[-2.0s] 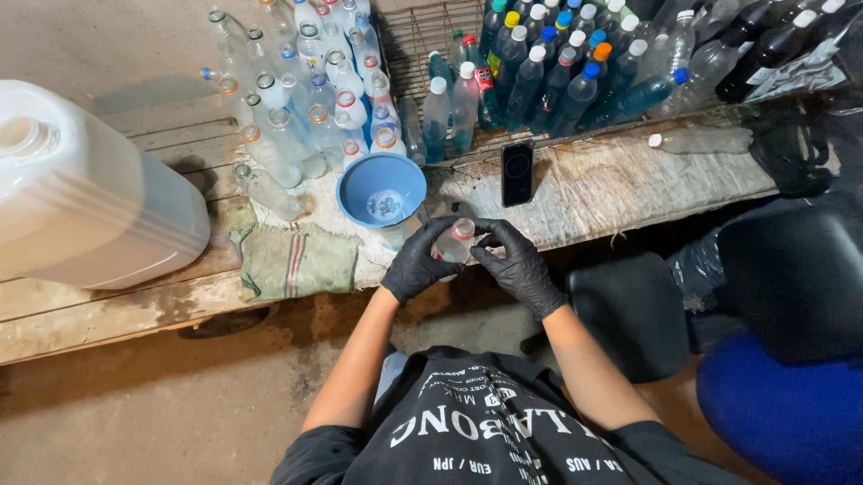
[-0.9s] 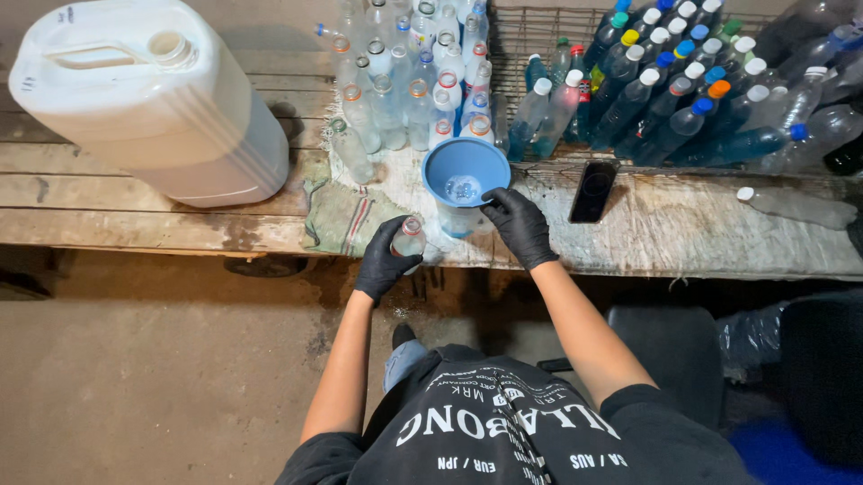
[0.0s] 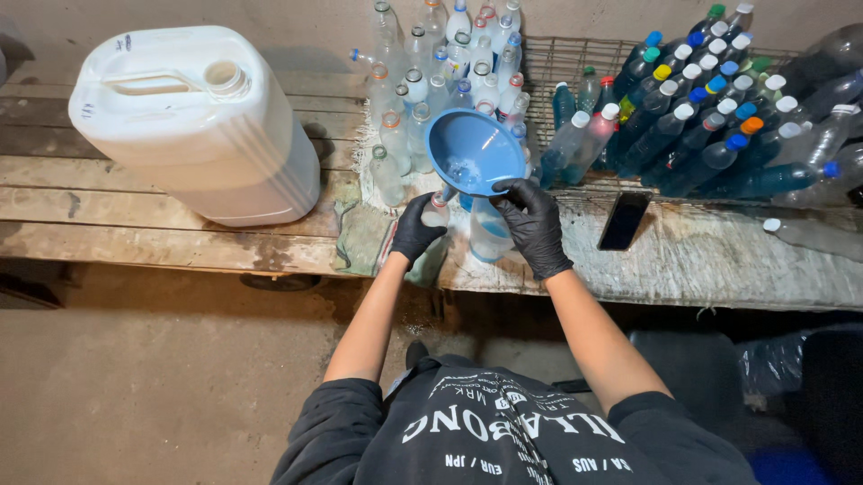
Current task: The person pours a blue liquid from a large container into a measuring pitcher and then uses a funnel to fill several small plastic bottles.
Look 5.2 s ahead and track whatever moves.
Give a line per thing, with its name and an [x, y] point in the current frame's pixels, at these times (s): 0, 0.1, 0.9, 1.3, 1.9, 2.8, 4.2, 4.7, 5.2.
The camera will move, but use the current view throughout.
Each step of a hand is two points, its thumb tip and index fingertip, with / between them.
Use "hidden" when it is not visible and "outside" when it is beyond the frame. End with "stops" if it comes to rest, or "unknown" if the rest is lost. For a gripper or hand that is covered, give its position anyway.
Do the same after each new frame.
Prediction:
small clear bottle with red label: [436, 212] [437, 209] [416, 228] stops
blue plastic funnel: [475, 155] [470, 153] [422, 168] [406, 167] [396, 162] [418, 167] stops
translucent measuring pitcher: [491, 232] [491, 232] [491, 232] [491, 232] [513, 233] [493, 160] [517, 139] [500, 116] [479, 84]
left hand: [449, 230]/[436, 192] [448, 229]/[437, 192] [416, 213]/[397, 169] [397, 208]/[380, 179] [386, 202]/[372, 175] [408, 208]/[397, 177] [408, 205]/[397, 178] [406, 201]/[392, 172] [406, 200]/[390, 170]
right hand: [489, 189]/[494, 182] [486, 189]/[489, 183] [453, 212]/[453, 187] [523, 244]/[551, 227] [543, 234]/[550, 233] [515, 137]/[528, 116] [479, 120]/[493, 96] [422, 125]/[440, 93] [419, 147]/[428, 114]

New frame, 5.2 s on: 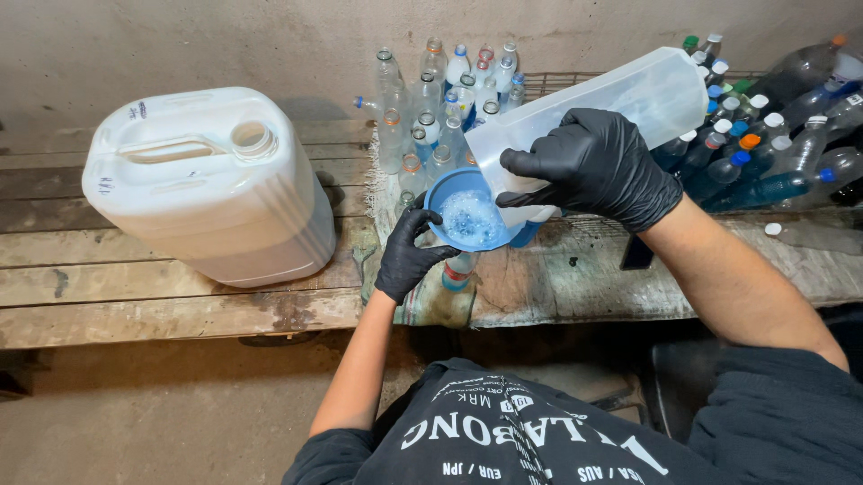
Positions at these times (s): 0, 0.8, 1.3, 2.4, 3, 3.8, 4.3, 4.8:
small clear bottle with red label: [457, 272] [457, 272] [457, 272] [457, 272] [457, 272] [462, 267] [465, 261] [461, 246]
blue plastic funnel: [473, 210] [469, 204] [473, 205] [471, 209] [472, 211] [496, 211] [573, 220] [555, 244]
translucent measuring pitcher: [587, 132] [585, 189] [578, 188] [530, 254] [542, 258] [528, 262] stops
left hand: [461, 246]/[440, 216] [459, 239]/[436, 212] [461, 243]/[435, 216] [458, 244]/[438, 220] [458, 248]/[439, 219] [481, 255]/[463, 220] [480, 255]/[470, 234] [479, 239]/[466, 219]
right hand: [502, 195]/[512, 162] [561, 187]/[581, 156] [584, 180]/[608, 154] [565, 264]/[560, 258] [568, 260]/[587, 253] [515, 245]/[520, 233] [581, 258]/[592, 250] [579, 286]/[586, 253]

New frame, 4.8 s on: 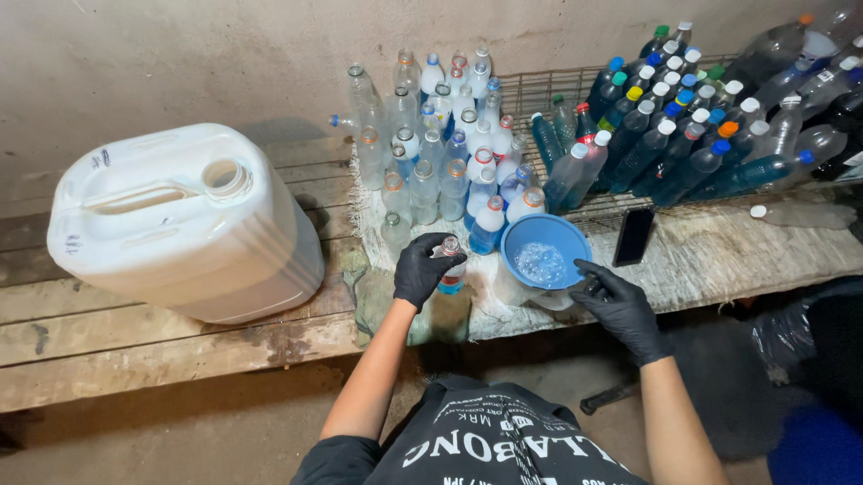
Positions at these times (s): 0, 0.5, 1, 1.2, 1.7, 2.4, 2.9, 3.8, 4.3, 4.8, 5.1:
small clear bottle with red label: [450, 265] [437, 177] [435, 43] [436, 20] [435, 54] [436, 92] [436, 104] [433, 93] stops
translucent measuring pitcher: [523, 288] [523, 288] [523, 288] [523, 288] [523, 288] [523, 288] [523, 288] [523, 288] [523, 288] [523, 288] [540, 301]
left hand: [467, 257]/[453, 237] [455, 163]/[435, 138] [442, 31]/[426, 2] [441, 4]/outside [442, 31]/[426, 14] [440, 58]/[435, 63] [441, 75]/[438, 79] [448, 91]/[454, 57] [493, 263]/[515, 206] [513, 288]/[517, 262] [524, 291]/[520, 275]
right hand: [572, 297]/[576, 263] [530, 174]/[531, 157] [462, 103]/[458, 90] [449, 103]/[443, 86] [450, 105]/[448, 100] [451, 114]/[447, 105] [454, 116]/[447, 105] [469, 116]/[470, 102] [531, 204]/[529, 179] [601, 296]/[600, 271] [554, 317]/[563, 283]

